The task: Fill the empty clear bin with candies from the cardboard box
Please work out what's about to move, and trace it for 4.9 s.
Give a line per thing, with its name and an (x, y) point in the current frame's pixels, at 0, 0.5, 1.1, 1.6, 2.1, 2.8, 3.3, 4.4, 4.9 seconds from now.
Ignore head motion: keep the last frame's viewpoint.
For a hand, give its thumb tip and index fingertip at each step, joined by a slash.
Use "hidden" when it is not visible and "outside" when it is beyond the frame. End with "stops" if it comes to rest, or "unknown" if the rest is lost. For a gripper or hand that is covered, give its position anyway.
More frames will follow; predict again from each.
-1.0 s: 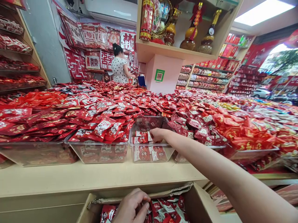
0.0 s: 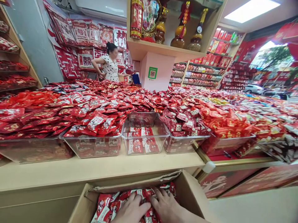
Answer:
handful of red and white candies: hidden (144, 211) (145, 220) (139, 214) (146, 211) (141, 215) (140, 216) (143, 208) (139, 206)
red and white candy packet: hidden hidden hidden (170, 212) (162, 199) (159, 189) (148, 194) (155, 140) (132, 133)
left hand: outside/(150, 207) (136, 217)/(144, 203) (146, 202)/(151, 194) (144, 196)/(140, 191) (156, 208)/(152, 209) (149, 194)/(144, 210) (149, 199)/(152, 207) (149, 199)/(146, 208) (149, 207)/(148, 210)

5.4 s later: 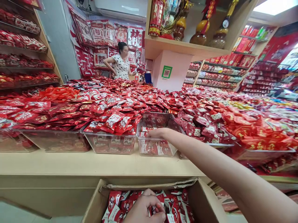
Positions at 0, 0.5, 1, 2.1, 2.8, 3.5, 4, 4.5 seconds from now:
handful of red and white candies: (154, 211) (154, 213) (157, 205) (153, 208) (144, 191) (142, 194) (143, 197) (146, 201)
red and white candy packet: hidden (156, 197) (153, 188) (158, 193) (158, 176) (150, 132) (144, 131) hidden
left hand: (163, 218)/(166, 216) (158, 204)/(154, 174) (159, 193)/(153, 175) (159, 196)/(157, 178) (152, 188)/(150, 171) (152, 190)/(153, 184) (152, 195)/(154, 189) (152, 199)/(155, 192)
right hand: (148, 144)/(150, 145) (162, 159)/(158, 158) (163, 192)/(159, 186) (167, 202)/(163, 179) (164, 167)/(156, 158) (155, 135)/(151, 129) (148, 137)/(148, 134) unknown

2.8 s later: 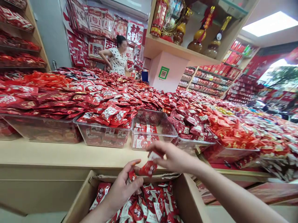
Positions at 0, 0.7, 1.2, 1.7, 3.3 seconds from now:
handful of red and white candies: (134, 181) (132, 184) (132, 187) (135, 191) (135, 194)
red and white candy packet: (149, 165) (144, 128) (138, 127) hidden (138, 129)
left hand: (142, 177)/(141, 164) (142, 181)/(142, 175) (141, 185)/(144, 179) (140, 189)/(144, 183) (140, 194)/(146, 187)
right hand: (154, 159)/(148, 150) (148, 131)/(144, 126) (141, 133)/(141, 130) unknown

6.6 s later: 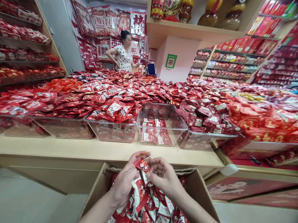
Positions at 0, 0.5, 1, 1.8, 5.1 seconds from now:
handful of red and white candies: (139, 186) (139, 180) (147, 179) (140, 180) (146, 189)
red and white candy packet: (142, 166) (144, 161) (156, 168) (151, 166) (151, 123)
left hand: (141, 173)/(144, 153) (148, 166)/(141, 148) (154, 175)/(155, 162) (146, 164)/(149, 169) (155, 183)/(156, 190)
right hand: (146, 174)/(149, 167) (150, 169)/(155, 171) (158, 161)/(156, 165) (158, 160)/(157, 164) (157, 125)/(156, 125)

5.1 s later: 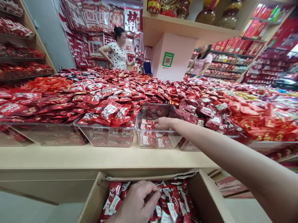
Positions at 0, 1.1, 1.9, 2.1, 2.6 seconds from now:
handful of red and white candies: (148, 199) hidden (140, 198) (143, 192) (144, 199)
left hand: (158, 193)/(159, 200) (157, 196)/(158, 200) (133, 163)/(139, 171) (141, 167)/(145, 165) (150, 173)/(148, 168)
right hand: (156, 127)/(155, 127) (155, 125)/(157, 124) (139, 214)/(142, 193) (152, 184)/(150, 182) (152, 189)/(150, 179)

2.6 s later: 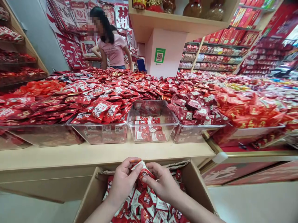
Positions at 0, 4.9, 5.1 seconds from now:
left hand: (141, 164)/(140, 160) (150, 193)/(154, 174) (146, 179)/(147, 173)

